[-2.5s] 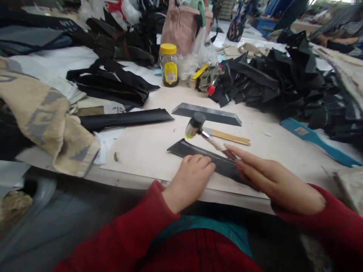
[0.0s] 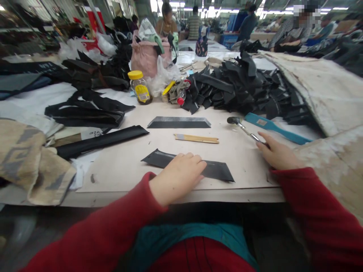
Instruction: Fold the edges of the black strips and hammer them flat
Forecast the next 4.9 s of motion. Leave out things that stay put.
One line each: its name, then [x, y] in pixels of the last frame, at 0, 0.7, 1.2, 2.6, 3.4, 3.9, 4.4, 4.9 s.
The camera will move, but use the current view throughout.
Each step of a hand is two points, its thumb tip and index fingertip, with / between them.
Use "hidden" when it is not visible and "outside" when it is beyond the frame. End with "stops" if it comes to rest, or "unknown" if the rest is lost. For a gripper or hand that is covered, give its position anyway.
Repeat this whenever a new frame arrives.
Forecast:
black strip with folded edges: [190, 165] [188, 157] [186, 157] [193, 155] [193, 161] hidden hidden hidden
left hand: [203, 178]/[203, 171] [212, 164]/[211, 154] [214, 161]/[210, 156] [207, 156]/[207, 151] [208, 151]/[208, 156] [211, 145]/[223, 137] [211, 155]/[216, 153] [214, 159]/[218, 155]
right hand: [260, 143]/[259, 133] [229, 163]/[218, 154] [217, 157]/[213, 157] [220, 162]/[219, 148] [213, 150]/[213, 156] unknown

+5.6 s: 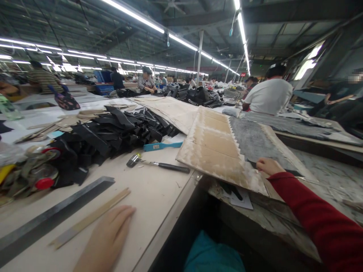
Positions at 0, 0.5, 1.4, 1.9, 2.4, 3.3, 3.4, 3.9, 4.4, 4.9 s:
flat wooden folding tool: [94, 216] [94, 216] [94, 216] [101, 208] [89, 215] [67, 234] [75, 224] [74, 214] [121, 172] [122, 175]
black strip with grey glued edges: [277, 169] [278, 171] hidden hidden [152, 194] [111, 228] stops
left hand: [131, 222]/[134, 211] [131, 221]/[135, 211] [125, 219]/[134, 213] [93, 220]/[104, 209] [79, 219]/[92, 215] [66, 260]/[83, 253] [62, 262]/[82, 257] [51, 249]/[65, 239] [85, 207]/[88, 204] [86, 200]/[90, 200]

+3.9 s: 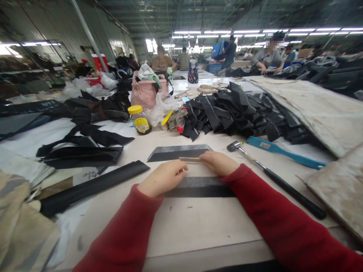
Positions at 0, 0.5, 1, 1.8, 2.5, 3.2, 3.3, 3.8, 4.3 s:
flat wooden folding tool: [194, 159] [224, 149] [227, 152] stops
plain black strip: hidden hidden hidden hidden [174, 232] [201, 232] [202, 229] [197, 229] [211, 187]
left hand: [183, 172]/[187, 171] [198, 159]/[198, 158] [198, 154]/[198, 155] unknown
right hand: [206, 159]/[202, 161] [229, 143]/[223, 138] [219, 151]/[214, 153] [210, 156]/[208, 158] [204, 222]/[208, 229] [237, 232]/[231, 231] [235, 228]/[228, 225] [237, 227]/[229, 224] [248, 189]/[245, 185]

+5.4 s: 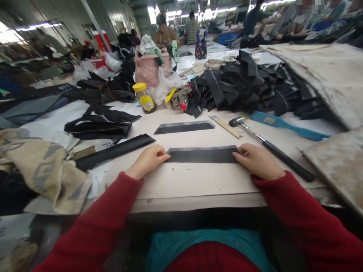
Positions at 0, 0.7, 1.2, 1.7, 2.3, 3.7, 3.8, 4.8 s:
left hand: [170, 156]/[164, 159] [170, 156]/[167, 154] [169, 159]/[172, 158] [234, 157]/[237, 157] [234, 159]/[239, 156] [236, 163]/[238, 160] [237, 163]/[238, 161] [234, 157]/[231, 144]
right hand: [234, 154]/[240, 158] [235, 156]/[239, 156] [239, 160]/[231, 158] [243, 161]/[232, 158] [244, 159]/[240, 154] [253, 171]/[244, 166] [253, 171]/[244, 166] [248, 158]/[242, 159]

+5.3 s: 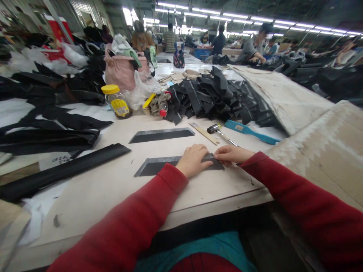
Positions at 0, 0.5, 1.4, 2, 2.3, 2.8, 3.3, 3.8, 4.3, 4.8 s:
flat wooden folding tool: [204, 133] [204, 133] [204, 133] [204, 133] [204, 133] [200, 130] [202, 124] [232, 170] [235, 178] [226, 172]
black strip with grey glued edges: [178, 162] [177, 161] [178, 160] [184, 159] [181, 165] [180, 168] [183, 169] stops
plain black strip: [176, 165] [176, 165] [177, 163] [182, 162] [179, 168] [178, 170] [180, 171] stops
left hand: [212, 164]/[209, 155] [203, 158]/[206, 156] [206, 163]/[205, 164] [204, 170]/[213, 169] [203, 177]/[210, 175] [198, 183]/[209, 183] [202, 196]/[209, 188] [202, 201]/[211, 191] [201, 201]/[212, 191] [199, 198]/[207, 190]
right hand: [213, 158]/[216, 160] [213, 155]/[211, 158] [215, 163]/[212, 165] [236, 143]/[227, 136] [222, 147]/[217, 140] [202, 131]/[202, 129] [200, 130]/[198, 128] [225, 176]/[217, 168] [216, 185]/[206, 178] [205, 178]/[198, 172]

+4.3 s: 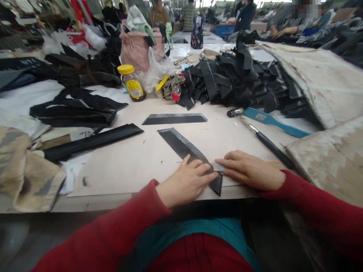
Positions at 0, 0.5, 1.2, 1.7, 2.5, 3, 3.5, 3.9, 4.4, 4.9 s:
flat wooden folding tool: [246, 166] [236, 159] [225, 150] [227, 161] [211, 149] [206, 144] [200, 138] [201, 140] stops
black strip with grey glued edges: [192, 153] [191, 154] [193, 155] [193, 168] [191, 167] [191, 167] [192, 169] [195, 170] stops
plain black strip: [189, 154] [189, 155] [190, 158] [191, 170] [189, 169] [189, 170] [190, 171] [192, 172] stops
left hand: [207, 184]/[219, 176] [205, 180]/[214, 175] [190, 167]/[196, 160] [192, 178]/[197, 175] [180, 162]/[186, 162] [175, 155]/[179, 152] [174, 153]/[179, 151] [169, 138]/[171, 134] [170, 139]/[172, 138] [169, 140]/[173, 139]
right hand: [224, 171]/[214, 164] [213, 164]/[206, 157] [204, 155]/[199, 152] [204, 165]/[199, 160] [191, 153]/[189, 151] [186, 149]/[185, 146] [181, 142]/[181, 141] [180, 142]/[180, 141] [181, 142]/[182, 141] [182, 142]/[183, 143]

